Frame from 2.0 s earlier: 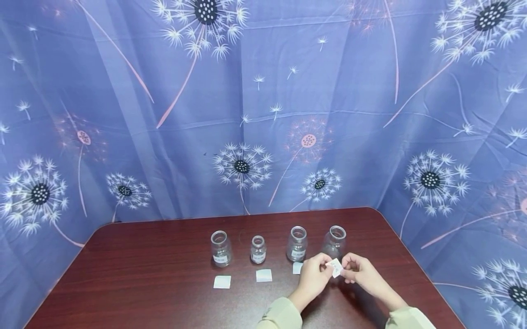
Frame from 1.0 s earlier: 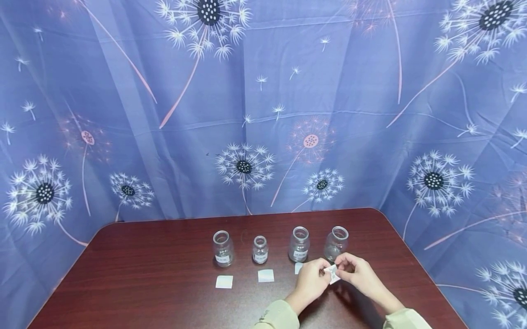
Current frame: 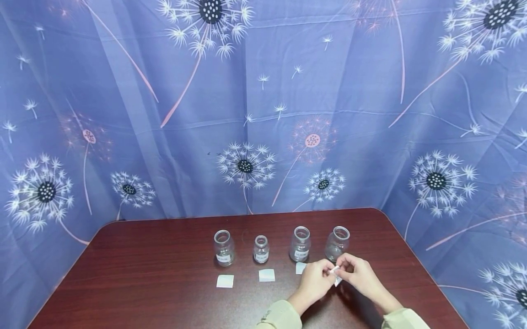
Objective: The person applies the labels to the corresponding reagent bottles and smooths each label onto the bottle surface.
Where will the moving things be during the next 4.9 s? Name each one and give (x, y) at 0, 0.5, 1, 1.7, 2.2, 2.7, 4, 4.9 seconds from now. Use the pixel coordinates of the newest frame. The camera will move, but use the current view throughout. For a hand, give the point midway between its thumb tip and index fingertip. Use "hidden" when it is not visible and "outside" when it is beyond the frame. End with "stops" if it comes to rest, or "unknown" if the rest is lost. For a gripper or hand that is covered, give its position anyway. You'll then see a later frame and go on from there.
white printed adhesive label: (337, 276) (336, 274) (336, 278) (334, 277) (334, 273) (340, 272) (350, 269) (340, 273)
right hand: (339, 270) (338, 266) (340, 272) (339, 273) (340, 272) (348, 268) (356, 265) (347, 272)

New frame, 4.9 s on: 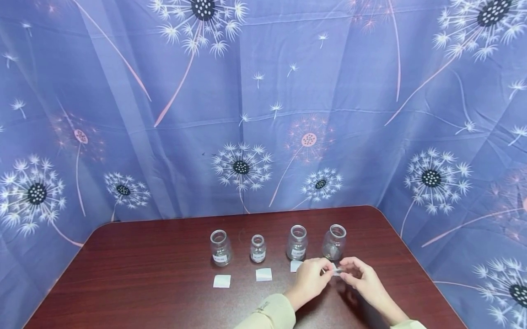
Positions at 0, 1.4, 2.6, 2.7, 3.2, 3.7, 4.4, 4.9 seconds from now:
white printed adhesive label: (337, 271) (338, 252) stops
left hand: (335, 271) (334, 253) (333, 241) (334, 238) (336, 239) (335, 238) stops
right hand: (343, 270) (347, 252) (348, 244) stops

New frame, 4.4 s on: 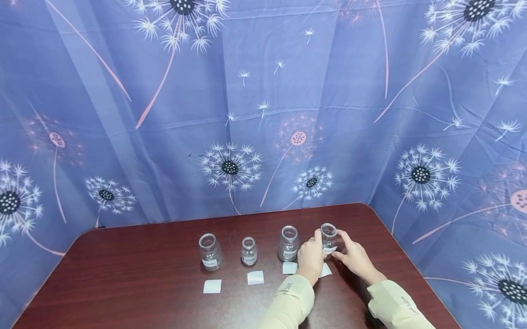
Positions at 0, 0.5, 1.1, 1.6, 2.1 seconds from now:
left hand: (325, 244) (325, 242) (325, 240) (326, 240) (325, 230)

